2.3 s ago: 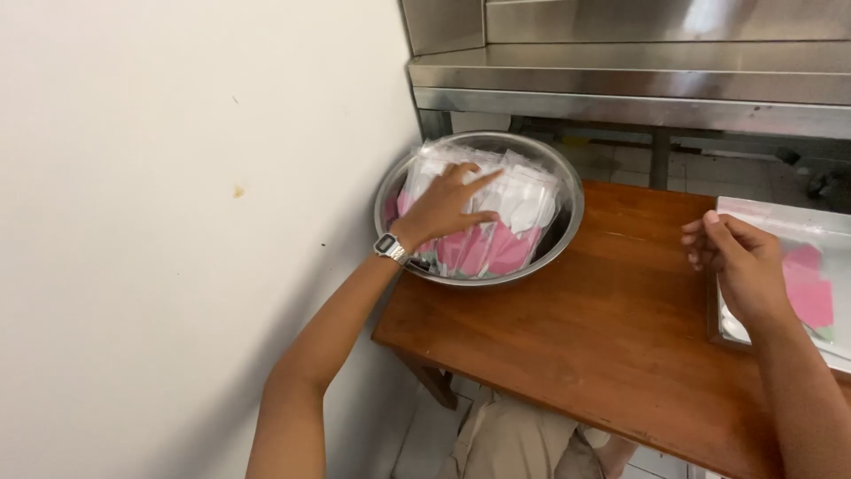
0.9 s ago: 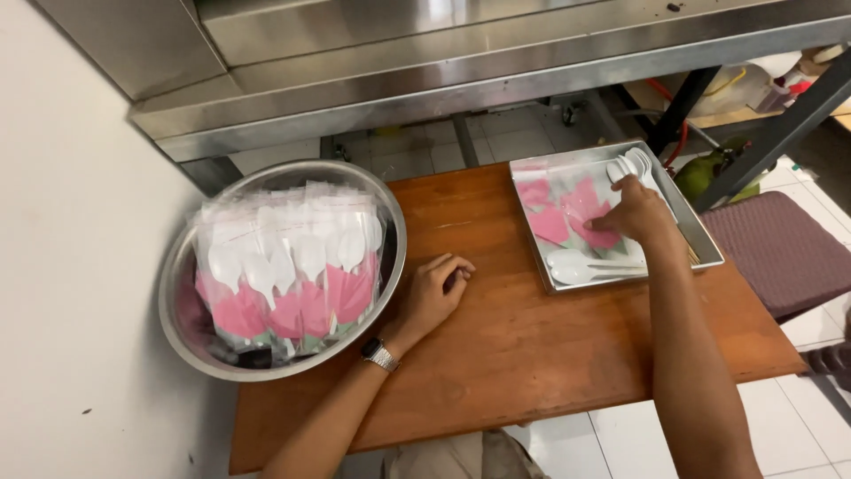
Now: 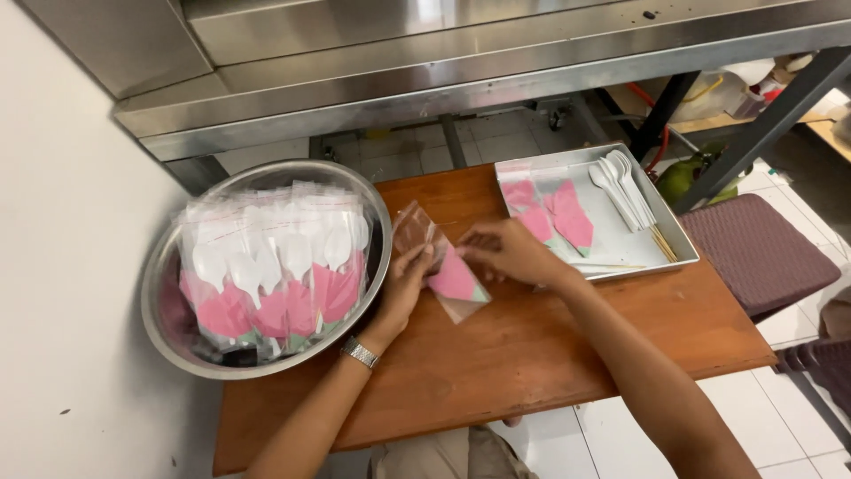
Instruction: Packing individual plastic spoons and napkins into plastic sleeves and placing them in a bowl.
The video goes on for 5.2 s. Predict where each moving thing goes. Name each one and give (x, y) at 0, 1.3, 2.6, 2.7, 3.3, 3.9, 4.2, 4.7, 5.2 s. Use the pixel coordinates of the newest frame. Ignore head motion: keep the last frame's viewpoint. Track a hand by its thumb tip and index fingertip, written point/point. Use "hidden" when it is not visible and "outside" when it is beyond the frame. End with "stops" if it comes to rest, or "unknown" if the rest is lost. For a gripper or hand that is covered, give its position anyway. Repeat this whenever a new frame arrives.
clear sleeve with pink napkin: (443, 263) (441, 277) (456, 283) stops
white plastic spoon: hidden hidden (531, 181) (529, 183) (483, 233) (489, 234) (486, 237) (475, 234) (466, 246)
left hand: (430, 245)/(433, 242) (449, 260)/(457, 257) (472, 274)/(463, 254) (472, 275)/(464, 256) (463, 266)/(464, 250) (466, 276)/(470, 263) (466, 275)/(469, 264) (463, 267)/(466, 251) (458, 262)/(464, 250)
right hand: (463, 255)/(460, 246) (636, 200)/(633, 210) (521, 188)/(563, 140) (519, 190)/(556, 142) (487, 204)/(491, 192) (494, 201)/(494, 196) (489, 205)/(489, 198) (481, 206)/(483, 199) (473, 218)/(476, 209)

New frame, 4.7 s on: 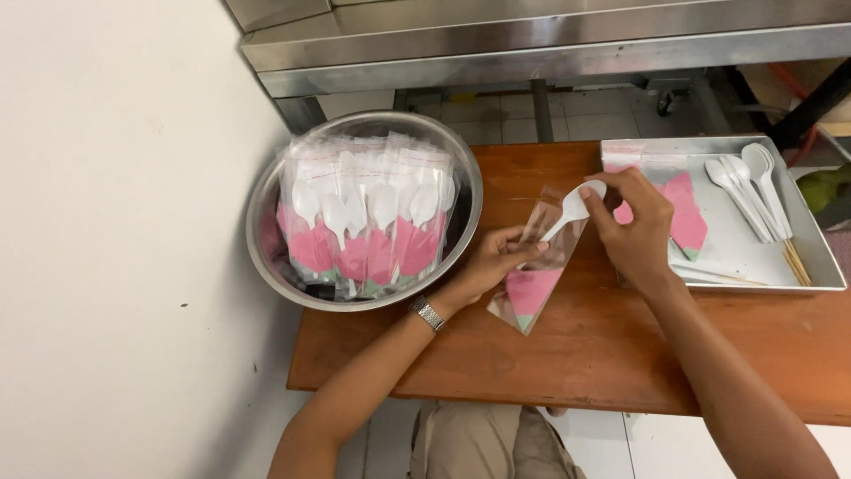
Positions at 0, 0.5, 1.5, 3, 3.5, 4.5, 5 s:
clear sleeve with pink napkin: (539, 263) (537, 263) (538, 262) (522, 256) (525, 259) (534, 279) (539, 238)
white plastic spoon: (568, 216) (555, 227) (529, 256) (514, 251) (519, 251) (531, 268) (531, 244)
wooden toothpick: hidden hidden hidden hidden (573, 176) (543, 227) hidden
left hand: (548, 248)/(552, 232) (541, 242)/(550, 231) (542, 239)/(548, 231) (538, 240)/(531, 217) (541, 244)/(532, 218) (557, 263)/(549, 228) (543, 221)/(530, 202)
right hand: (581, 186)/(586, 179) (570, 198)/(576, 188) (581, 192)/(571, 217) (802, 233)/(823, 229) (571, 174)/(569, 151) (553, 216)/(553, 211) (565, 210)/(567, 178)

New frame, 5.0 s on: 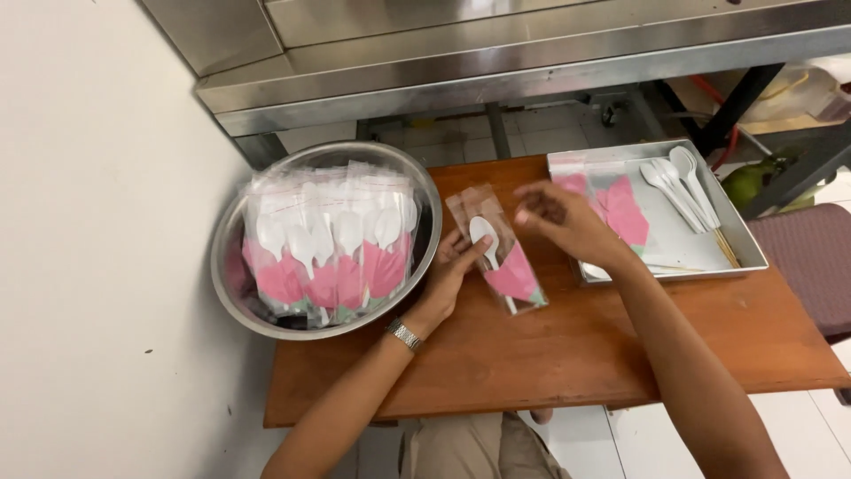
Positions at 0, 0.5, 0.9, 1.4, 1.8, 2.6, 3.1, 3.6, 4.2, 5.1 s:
clear sleeve with pink napkin: (497, 250) (511, 217) (508, 263) (273, 259) stops
white plastic spoon: (491, 257) (501, 222) (491, 270) hidden hidden hidden hidden hidden hidden hidden
clear sleeve with pink napkin: (581, 213) (581, 213) (581, 213) (581, 213) (581, 213) (582, 208) (524, 204) (487, 277) (489, 274) (499, 281)
white plastic spoon: hidden hidden hidden hidden (617, 259) (617, 259) (617, 259) (617, 259) (612, 253) (568, 187)
left hand: (498, 234)/(486, 217) (514, 253)/(495, 217) (498, 277)/(506, 247) (282, 249)/(246, 223) (408, 239)/(412, 238) (506, 274)/(505, 263) (506, 254)/(495, 229) (498, 254)/(498, 241) (501, 243)/(501, 237) (518, 262)/(513, 250)
right hand: (516, 222)/(515, 192) (517, 199)/(517, 190) (592, 155)/(555, 187) (608, 146)/(567, 186) (677, 139)/(636, 166) (591, 212)/(600, 197) (534, 225)/(539, 177) (567, 215)/(570, 211) (595, 249)/(598, 242) (596, 169)/(602, 160)

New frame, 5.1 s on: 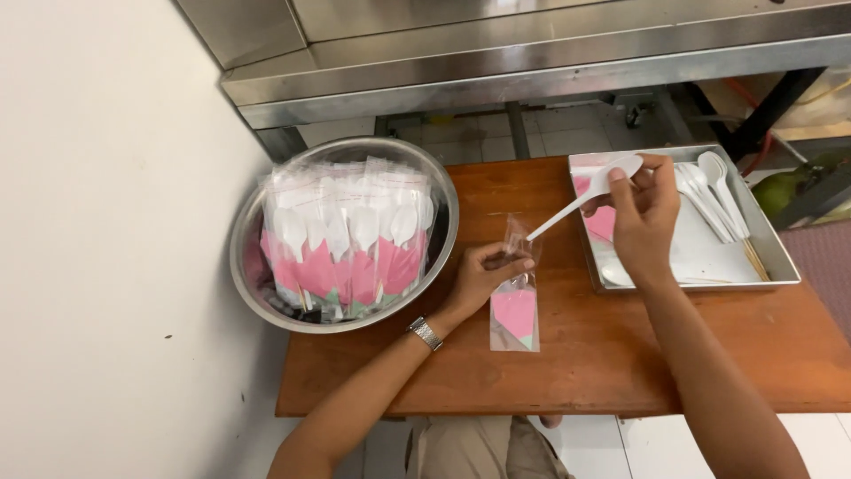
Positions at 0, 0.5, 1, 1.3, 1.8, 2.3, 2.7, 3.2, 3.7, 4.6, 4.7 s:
clear sleeve with pink napkin: (515, 285) (513, 285) (510, 280) (517, 272) (516, 266) (522, 266) (523, 268) (520, 271) (516, 284) (505, 283) (503, 284)
white plastic spoon: (590, 192) (571, 205) (550, 222) (554, 220) (554, 219) (545, 219) (540, 221) (527, 236) (509, 277) (495, 275) (494, 275)
left hand: (535, 266)/(530, 254) (537, 264)/(530, 251) (531, 263)/(528, 242) (526, 271)/(526, 249) (528, 266)/(527, 238) (532, 292)/(529, 237) (532, 293)/(526, 235) (530, 271)/(530, 251) (528, 269)/(527, 253) (525, 259)/(520, 255) (524, 257)/(520, 254)
right hand: (620, 175)/(628, 165) (592, 184)/(598, 176) (564, 198)/(569, 186) (566, 196)/(571, 183) (570, 194)/(576, 184) (563, 198)/(571, 191) (553, 204)/(561, 193) (542, 214)/(550, 208) (525, 225)/(531, 237) (761, 241)/(764, 242) (763, 239)/(763, 242)

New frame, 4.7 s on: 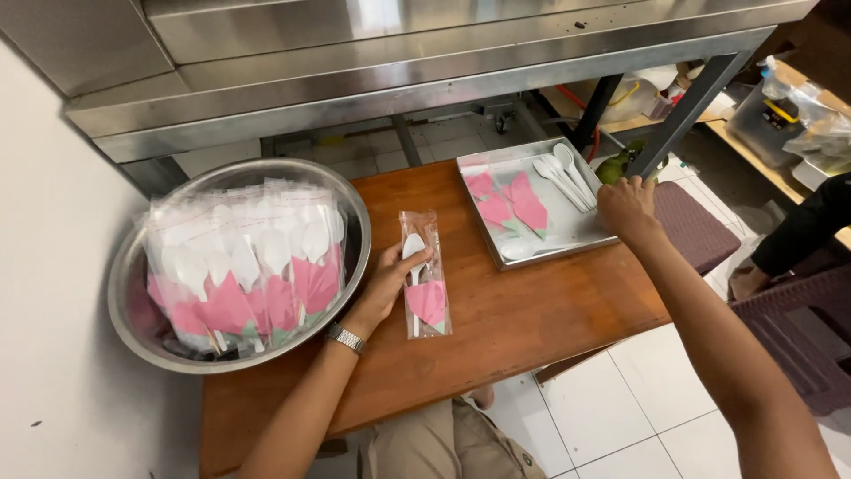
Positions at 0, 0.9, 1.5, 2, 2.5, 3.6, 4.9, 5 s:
clear sleeve with pink napkin: (424, 275) (427, 272) (422, 272) (429, 274) (442, 291) (425, 264) (454, 243) (459, 250)
white plastic spoon: (414, 271) (418, 269) (419, 265) (425, 269) (438, 281) (422, 259) (443, 250) (451, 255)
wooden toothpick: hidden hidden (436, 191) (442, 208) (430, 246) hidden hidden hidden
left hand: (438, 248)/(433, 247) (435, 252)/(433, 248) (439, 251)/(430, 238) (445, 256)/(437, 236) (454, 269)/(451, 248) (444, 242)/(442, 239) (457, 265)/(452, 255) (465, 275)/(463, 249)
right hand: (609, 204)/(610, 207) (597, 194)/(615, 202) (440, 189)/(437, 173) (457, 201)/(454, 197) (436, 236)/(435, 239) (430, 218)/(417, 220) (471, 174)/(455, 191) (496, 154)/(467, 188)

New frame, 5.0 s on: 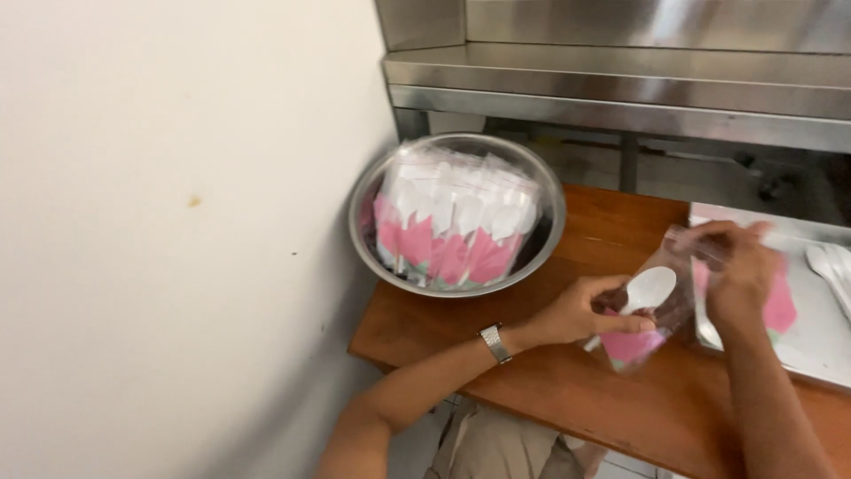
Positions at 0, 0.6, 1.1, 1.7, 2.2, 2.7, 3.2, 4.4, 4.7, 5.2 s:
clear sleeve with pink napkin: (648, 301) (449, 217) (439, 236) stops
white plastic spoon: (636, 301) (443, 199) hidden hidden hidden hidden hidden hidden hidden hidden
clear sleeve with pink napkin: hidden hidden hidden (755, 289) (764, 291) (768, 291) (624, 264) (587, 305) (587, 304) (598, 309)
left hand: (644, 327)/(654, 301) (460, 196)/(449, 172) (447, 225)/(442, 166) (619, 331)/(590, 327) (617, 323)/(601, 323) (616, 325)/(599, 325) (608, 284)/(605, 258) (623, 284)/(615, 289) (620, 283)/(610, 291) (617, 286)/(617, 282)
right hand: (757, 218)/(692, 241) (780, 216)/(697, 237) (771, 211)/(702, 235) (761, 278)/(783, 284) (750, 293)/(802, 274) (762, 294)/(784, 287) (644, 262)/(640, 257) outside outside outside

